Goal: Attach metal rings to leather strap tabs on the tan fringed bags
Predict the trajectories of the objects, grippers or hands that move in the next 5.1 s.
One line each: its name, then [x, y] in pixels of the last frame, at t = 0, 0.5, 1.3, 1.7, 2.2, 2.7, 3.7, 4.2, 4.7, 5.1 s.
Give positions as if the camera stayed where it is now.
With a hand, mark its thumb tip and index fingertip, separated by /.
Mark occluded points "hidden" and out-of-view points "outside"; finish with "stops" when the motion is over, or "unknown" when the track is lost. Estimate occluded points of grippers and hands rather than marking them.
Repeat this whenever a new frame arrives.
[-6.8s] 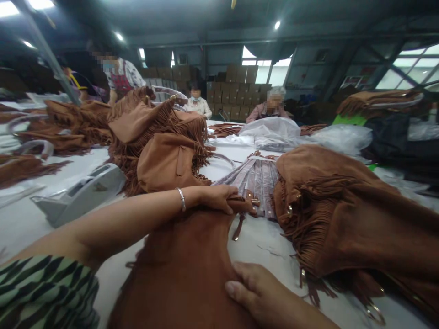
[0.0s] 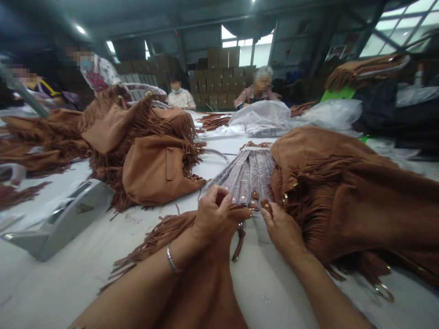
tan fringed suede bag: [199, 279] [187, 308] outside [188, 321] [190, 322] [188, 318] [185, 318] [183, 319] outside [186, 313]
plastic-wrapped leather strap: [314, 259] [268, 205] [295, 271] [305, 281] [305, 292] [297, 284] [289, 302] [307, 298] [314, 294] [310, 273]
gold metal ring: [253, 207] [256, 209] [261, 226] [261, 225] [261, 228] [258, 226] [261, 228] [257, 234] [260, 229] [255, 221]
left hand: [231, 195]/[229, 199] [252, 216]/[246, 209] [260, 243]/[256, 228] [257, 236]/[258, 224] [255, 237]/[260, 219] [258, 238]/[253, 223] unknown
right hand: [264, 209]/[264, 210] [266, 208]/[266, 213] [263, 221]/[263, 228] [261, 217]/[268, 227] [261, 219]/[264, 230] [260, 217]/[263, 231] [263, 221]/[262, 236] [259, 223]/[262, 236] [269, 213]/[266, 230] [264, 223]/[267, 239]

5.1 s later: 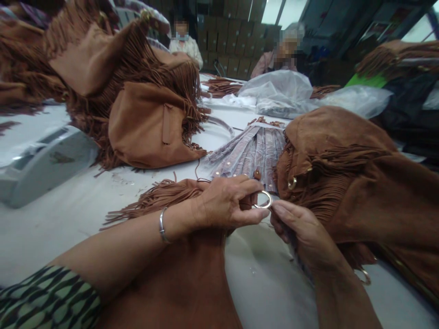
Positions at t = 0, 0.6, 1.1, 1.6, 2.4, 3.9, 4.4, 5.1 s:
tan fringed suede bag: [178, 279] [180, 288] [178, 291] [179, 293] [178, 303] [174, 310] [177, 288] [184, 261]
plastic-wrapped leather strap: [296, 251] [310, 266] [313, 269] [307, 269] [301, 277] [299, 271] [314, 270] outside
gold metal ring: [263, 200] [261, 209] [262, 218] [262, 216] [258, 232] [260, 239] [264, 211] [259, 197]
left hand: [264, 210]/[260, 197] [262, 217]/[255, 207] [261, 227]/[256, 214] [258, 224]/[258, 211] [259, 242]/[262, 227] [250, 244]/[255, 241] [269, 227]/[267, 208] [265, 204]/[256, 202]
right hand: [274, 204]/[271, 219] [271, 230]/[278, 239] [269, 233]/[275, 242] [271, 224]/[277, 235] [272, 227]/[276, 234] [267, 225]/[273, 213] [293, 197]/[282, 199] [287, 214]/[278, 202]

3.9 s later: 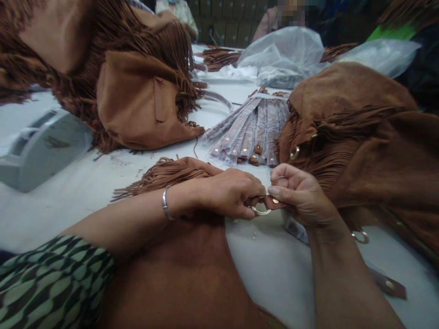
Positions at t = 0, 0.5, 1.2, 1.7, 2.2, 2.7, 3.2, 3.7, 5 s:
tan fringed suede bag: [182, 270] [182, 251] [190, 232] [204, 298] [204, 298] [204, 298] [188, 262] [207, 279] [212, 285]
plastic-wrapped leather strap: [299, 231] [315, 230] [362, 291] [352, 279] [366, 251] [335, 263] [325, 258] [309, 228] [290, 201]
gold metal ring: [261, 207] [266, 181] [261, 172] [259, 167] [258, 162] stops
gold metal ring: hidden hidden outside outside outside outside outside [300, 212] [292, 229]
left hand: [251, 212]/[256, 210] [270, 194]/[268, 178] [267, 177]/[258, 176] [328, 231]/[325, 218] outside [338, 261]/[330, 235] outside/[292, 325] [315, 222]/[308, 211] [290, 264]/[301, 232]
right hand: [268, 191]/[275, 182] [296, 162]/[284, 168] [290, 184]/[280, 172] [398, 326]/[380, 311] outside [398, 237]/[373, 231] [356, 222]/[334, 221] [328, 202]/[309, 208] [292, 238]/[284, 233]

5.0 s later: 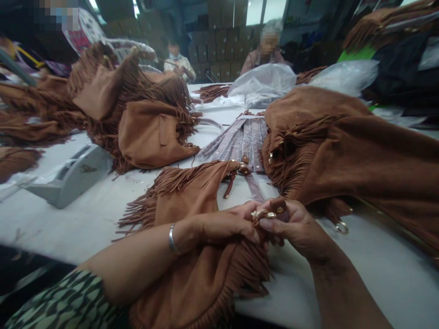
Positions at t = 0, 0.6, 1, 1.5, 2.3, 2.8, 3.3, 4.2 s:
tan fringed suede bag: [195, 260] [189, 264] [189, 264] [191, 266] [192, 270] [194, 269] [195, 258] [194, 255]
plastic-wrapped leather strap: [257, 192] [254, 190] [253, 190] [256, 193] [263, 197] [271, 192] [257, 191] [251, 185]
gold metal ring: [264, 216] [261, 218] [258, 215] [260, 217] [274, 221] [288, 215] [282, 216] [267, 202]
left hand: [256, 239]/[270, 217] [260, 230]/[265, 208] [259, 221]/[255, 208] [257, 218]/[254, 208] [266, 223]/[257, 208] [277, 221]/[285, 218] [279, 232]/[272, 227] [274, 227]/[263, 203]
right hand: [257, 219]/[257, 219] [260, 219]/[257, 218] [252, 217]/[258, 221] [251, 215]/[262, 221] [274, 227]/[278, 224] [286, 217]/[288, 213] [282, 213]/[282, 205] [266, 199]/[270, 214]

